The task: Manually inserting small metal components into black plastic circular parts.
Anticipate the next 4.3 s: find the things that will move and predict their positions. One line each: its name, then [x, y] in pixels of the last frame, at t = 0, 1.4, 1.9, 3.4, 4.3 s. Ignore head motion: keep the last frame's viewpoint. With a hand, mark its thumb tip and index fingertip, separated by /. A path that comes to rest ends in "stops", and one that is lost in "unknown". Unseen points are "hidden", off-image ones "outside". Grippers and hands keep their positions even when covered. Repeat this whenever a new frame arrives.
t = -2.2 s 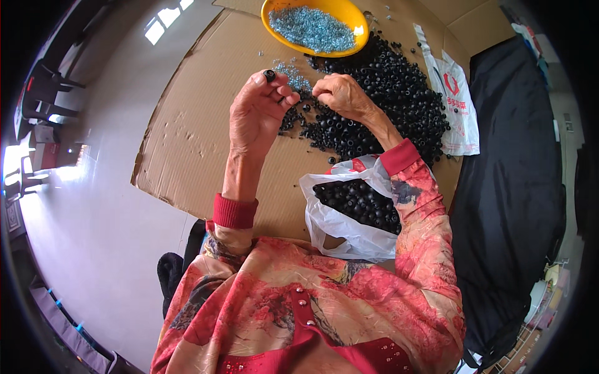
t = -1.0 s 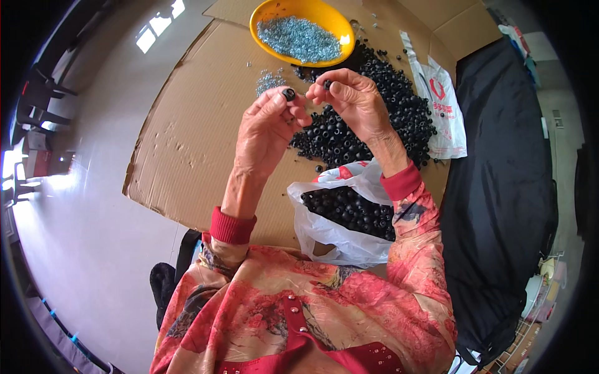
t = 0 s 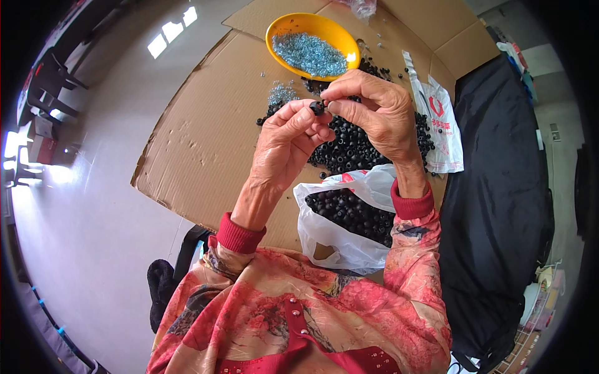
black plastic circular part: [316, 108] [331, 116] [329, 114] [341, 129] hidden
left hand: [304, 109]/[316, 104] [314, 116]/[326, 116] [312, 114]/[323, 111] [321, 123]/[341, 121] [279, 104]/[288, 102]
right hand: [333, 105]/[327, 96] [343, 109]/[338, 103] [342, 111]/[339, 100] [346, 134]/[351, 126] [320, 127]/[320, 124]

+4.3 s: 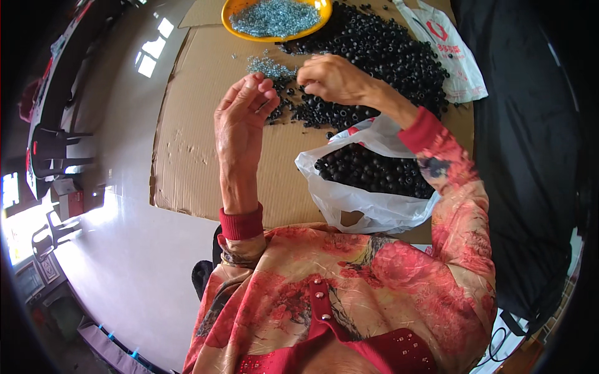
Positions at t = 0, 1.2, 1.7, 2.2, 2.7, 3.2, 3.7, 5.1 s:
black plastic circular part: hidden [261, 77] [274, 77] [287, 78] [276, 73] [245, 74] [255, 73] [280, 69]
small metal component: hidden hidden [302, 62] [283, 73] hidden hidden hidden hidden
left hand: [247, 83]/[258, 76] [250, 83]/[265, 74] [265, 81]/[279, 71] [279, 82]/[287, 73] [276, 79]/[282, 68] [235, 79]/[249, 70] [247, 79]/[258, 70] [273, 77]/[284, 61]
right hand: [309, 87]/[309, 84] [303, 67]/[299, 63] [305, 63]/[304, 60] [292, 74]/[287, 70] [280, 73]/[281, 65] [306, 69]/[307, 68] [303, 82]/[303, 78] [285, 61]/[282, 55]

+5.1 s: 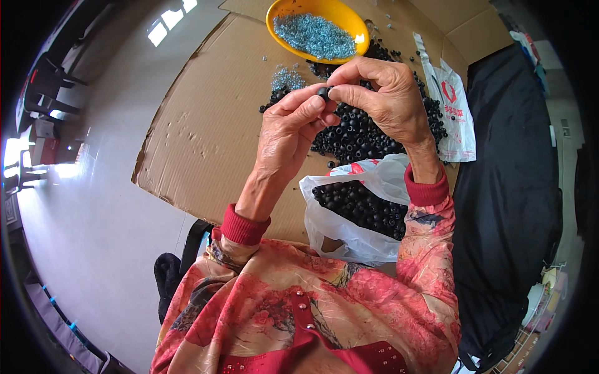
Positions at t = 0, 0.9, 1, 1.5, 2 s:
black plastic circular part: [324, 93] [329, 98] [330, 99] [333, 102] [337, 106]
left hand: [314, 98]/[326, 86] [312, 97]/[328, 98] [313, 99]/[328, 100] [316, 102]/[332, 100] [321, 105]/[338, 102]
right hand: [335, 90]/[333, 83] [344, 88]/[337, 85] [343, 89]/[337, 86] [347, 93]/[346, 89] [343, 115]/[349, 96]

